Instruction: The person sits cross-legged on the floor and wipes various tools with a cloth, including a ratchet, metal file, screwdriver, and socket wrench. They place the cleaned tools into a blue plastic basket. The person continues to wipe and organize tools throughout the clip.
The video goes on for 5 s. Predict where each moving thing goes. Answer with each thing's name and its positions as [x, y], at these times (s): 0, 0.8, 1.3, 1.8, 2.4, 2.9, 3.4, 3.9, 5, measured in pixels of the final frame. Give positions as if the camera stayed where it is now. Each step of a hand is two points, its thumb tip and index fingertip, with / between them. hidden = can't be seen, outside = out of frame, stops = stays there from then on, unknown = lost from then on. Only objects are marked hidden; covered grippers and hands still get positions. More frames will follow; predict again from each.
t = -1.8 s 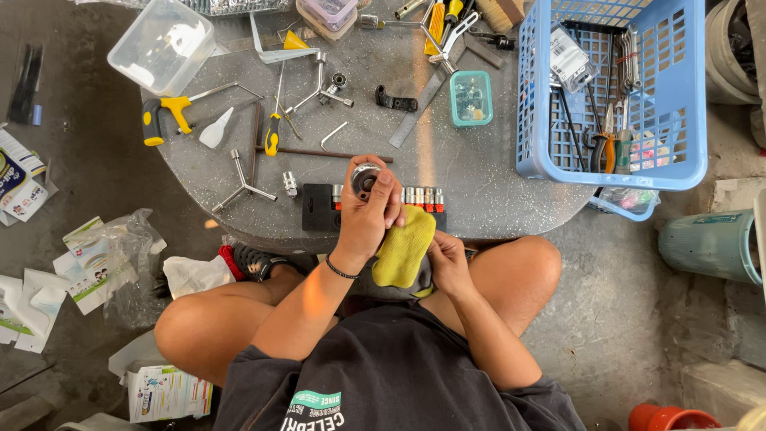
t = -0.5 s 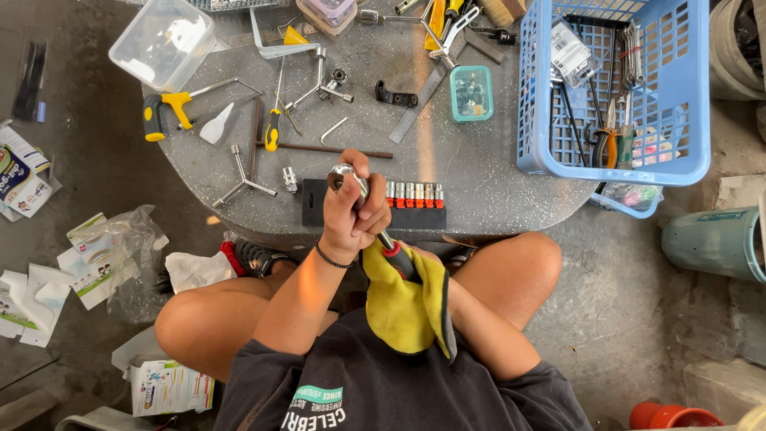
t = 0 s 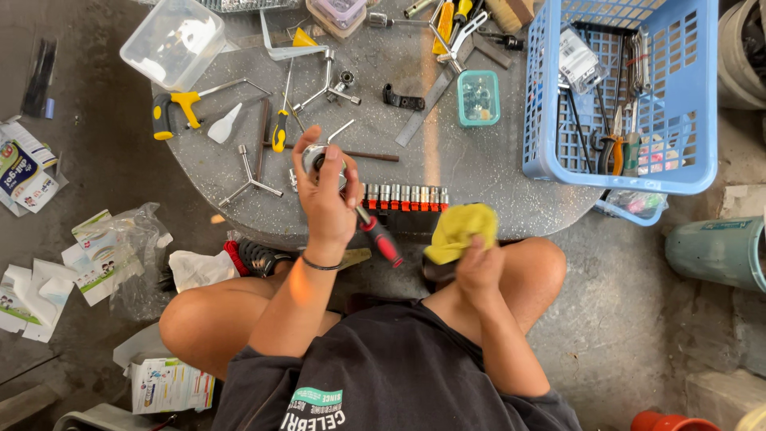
ratchet wrench with red and black handle: [357, 210] [443, 207] [437, 223] [437, 220] [450, 239] [446, 231] [444, 226] [426, 215] [386, 224]
yellow and gray cloth: [461, 233] [431, 219] [461, 181] [464, 178] [474, 195] [457, 194] [452, 201] [449, 198] [490, 158]
left hand: [330, 151]/[319, 129] [426, 249]/[403, 226] [433, 255]/[423, 230] [430, 251]/[424, 225] [449, 263]/[454, 230] [448, 252]/[444, 226] [442, 254]/[441, 230] [411, 245]/[419, 221] [425, 258]/[400, 235]
right hand: [471, 229]/[462, 224] [442, 220]/[438, 211] [446, 203]/[466, 180] [512, 185]/[480, 166] [480, 215]/[517, 187] [488, 208]/[493, 183] [492, 179]/[478, 179] [489, 157]/[476, 164] [420, 271]/[416, 237]

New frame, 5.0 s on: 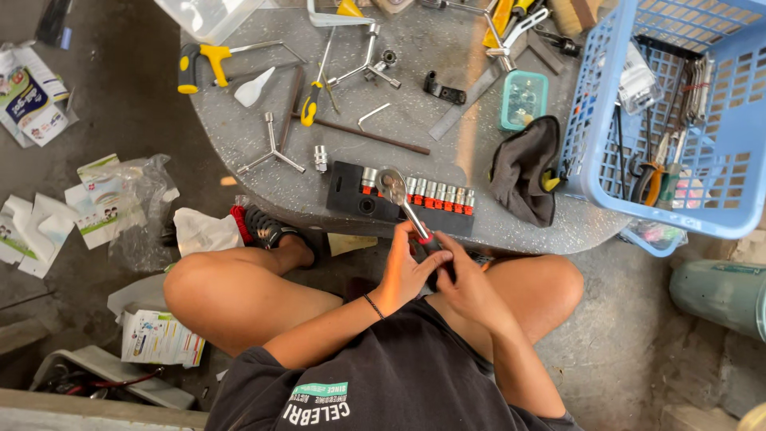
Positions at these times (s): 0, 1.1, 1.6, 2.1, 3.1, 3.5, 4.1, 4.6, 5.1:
ratchet wrench with red and black handle: [410, 215] [414, 211] [421, 219] [432, 222] outside [715, 95] [645, 111] [639, 115] [649, 117]
black holder with row of sockets: [401, 199] [403, 197] [404, 202] [422, 196] outside [758, 67] [691, 94] [688, 100] [692, 101]
left hand: [445, 256]/[423, 229] [368, 227]/[361, 188] [365, 216]/[330, 186] [372, 210]/[342, 170] [697, 42]/outside [667, 38]/outside [639, 58]/[679, 19] [642, 64]/[665, 37] [640, 70]/[671, 32]
right hand: [439, 269]/[440, 233] [454, 236]/[467, 202] [465, 226]/[478, 213] [492, 238]/[496, 210] [744, 178]/outside [688, 171]/[741, 146] [628, 184]/[621, 182] [623, 175]/[636, 175] [657, 143]/[679, 139]

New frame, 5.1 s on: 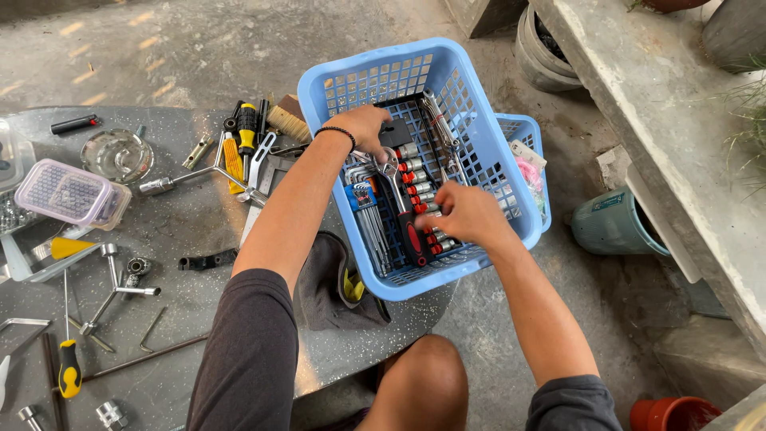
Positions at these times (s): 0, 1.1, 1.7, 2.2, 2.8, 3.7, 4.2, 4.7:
orange and white blister pack: hidden [367, 142] [384, 65] [386, 103] [352, 92] [352, 90] [339, 111] [339, 111]
left hand: [380, 164]/[387, 120] [352, 134]/[360, 122] [355, 97]/[353, 84] [375, 118]/[358, 77] [325, 78]/[325, 86] [339, 63]/[342, 55] [341, 100]/[328, 82] [210, 206]/[198, 188]
right hand: [418, 226]/[439, 206] [415, 252]/[412, 216] [416, 235]/[409, 210] [419, 226]/[419, 209] [420, 225]/[421, 207] [425, 201]/[425, 187] [480, 185]/[481, 180] [487, 174]/[486, 174]

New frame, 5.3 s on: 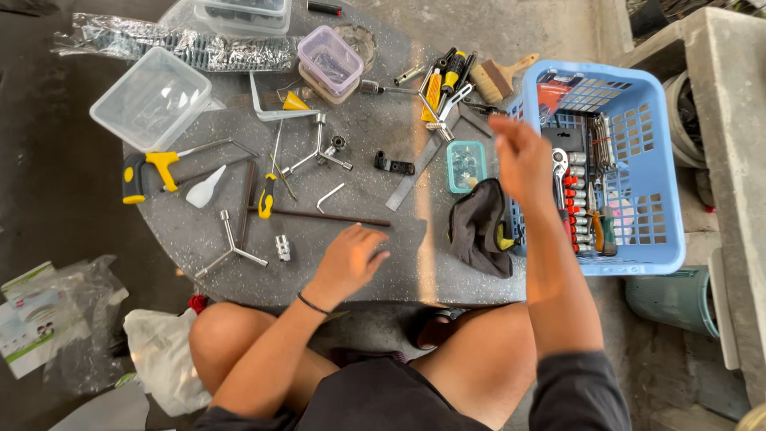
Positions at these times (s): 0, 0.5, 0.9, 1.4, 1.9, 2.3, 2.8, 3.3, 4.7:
yellow and gray cloth: [480, 230] [480, 230] [480, 230] [480, 230] [480, 230] [480, 230] [488, 240] [500, 254] [461, 248]
steel try square: [421, 163] [421, 163] [421, 163] [417, 195] [413, 211] [415, 214] [412, 219] [425, 236] [399, 236]
small teal plastic box: [467, 166] [467, 166] [467, 166] [467, 166] [467, 166] [467, 166] [451, 196] [441, 192] [360, 197]
wooden paintbrush: [497, 78] [516, 72] [505, 76] [479, 112] stops
long rusty hex key: [309, 214] [309, 214] [305, 213] [305, 227] [297, 232] stops
left hand: [387, 253]/[384, 237] [367, 247]/[364, 230] [366, 247]/[364, 229] [377, 255]/[367, 242] [386, 259]/[375, 248] [385, 270]/[383, 264] [398, 294]/[391, 275] [408, 302]/[404, 279] [417, 187]/[416, 174]
right hand: [502, 141]/[497, 127] [482, 70]/[479, 48] [473, 96]/[468, 82] [456, 120]/[456, 96] [419, 229]/[410, 207] [408, 264]/[399, 239] [441, 249]/[453, 224] [438, 216]/[471, 189] [488, 247]/[482, 242]

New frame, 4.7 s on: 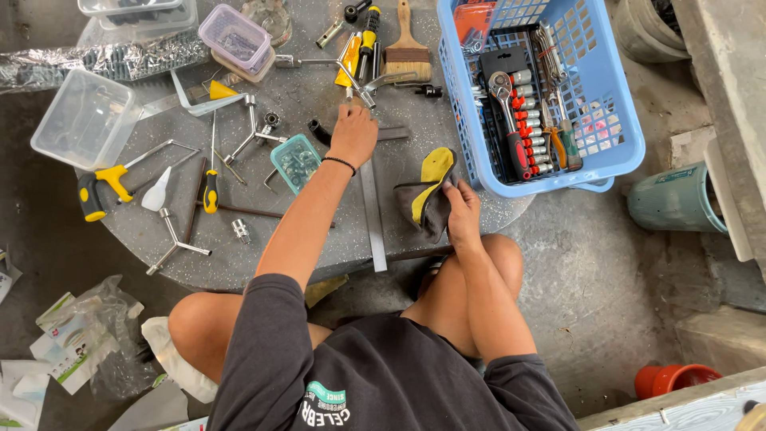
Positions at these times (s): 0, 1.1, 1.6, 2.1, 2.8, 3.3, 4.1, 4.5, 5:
yellow and gray cloth: [429, 194] [365, 217] [366, 219] [405, 156] [366, 228] [392, 201] [362, 242] [378, 246] [390, 230]
steel try square: [371, 198] [405, 141] [390, 155] [362, 241] [425, 138] [388, 229] [419, 140] [389, 136] [336, 181]
left hand: [373, 145]/[368, 132] [359, 230]/[357, 224] [347, 265]/[345, 257] [306, 318]/[307, 307] [356, 239]/[358, 247] [337, 283]/[342, 278] [359, 246]/[361, 239] [341, 246]/[345, 238] [347, 238]/[338, 221]
right hand: [446, 186]/[439, 182] [371, 217]/[364, 212] [380, 195]/[373, 192] [442, 134]/[427, 129] [379, 229]/[371, 230] [419, 173]/[409, 175] [375, 233]/[371, 231] [388, 237]/[385, 229] [408, 216]/[397, 211]

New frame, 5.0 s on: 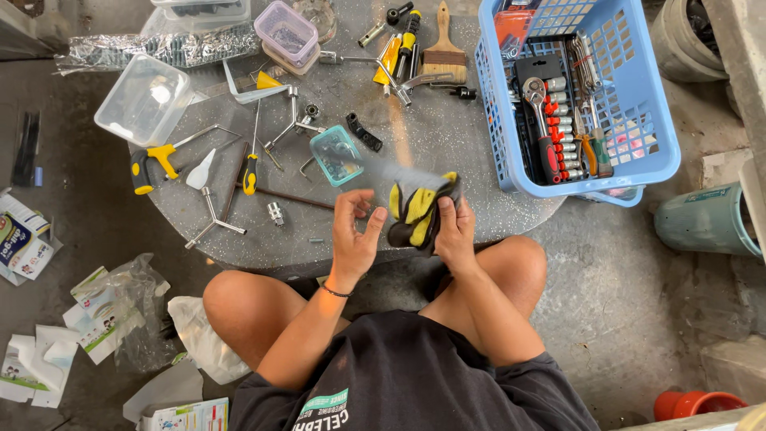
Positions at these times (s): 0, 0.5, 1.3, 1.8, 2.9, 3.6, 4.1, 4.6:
yellow and gray cloth: [421, 212] [388, 218] [397, 237] [411, 202] [394, 121] stops
steel try square: [371, 165] [287, 176] [311, 192] [364, 155] [415, 74] [559, 28] [582, 56] [511, 117]
left hand: [383, 213]/[375, 198] [369, 190]/[376, 178] [358, 196]/[373, 200] [384, 231]/[377, 235] [442, 189]/[436, 153] [550, 111]/[592, 58] [524, 75]/[531, 19] [498, 89]/[505, 55]
right hand: [438, 201]/[429, 195] [382, 227]/[384, 208] [409, 228]/[408, 222] [445, 187]/[422, 183] [450, 157]/[438, 145] [638, 141]/[667, 125] [614, 128]/[612, 119] [515, 149]/[519, 151]

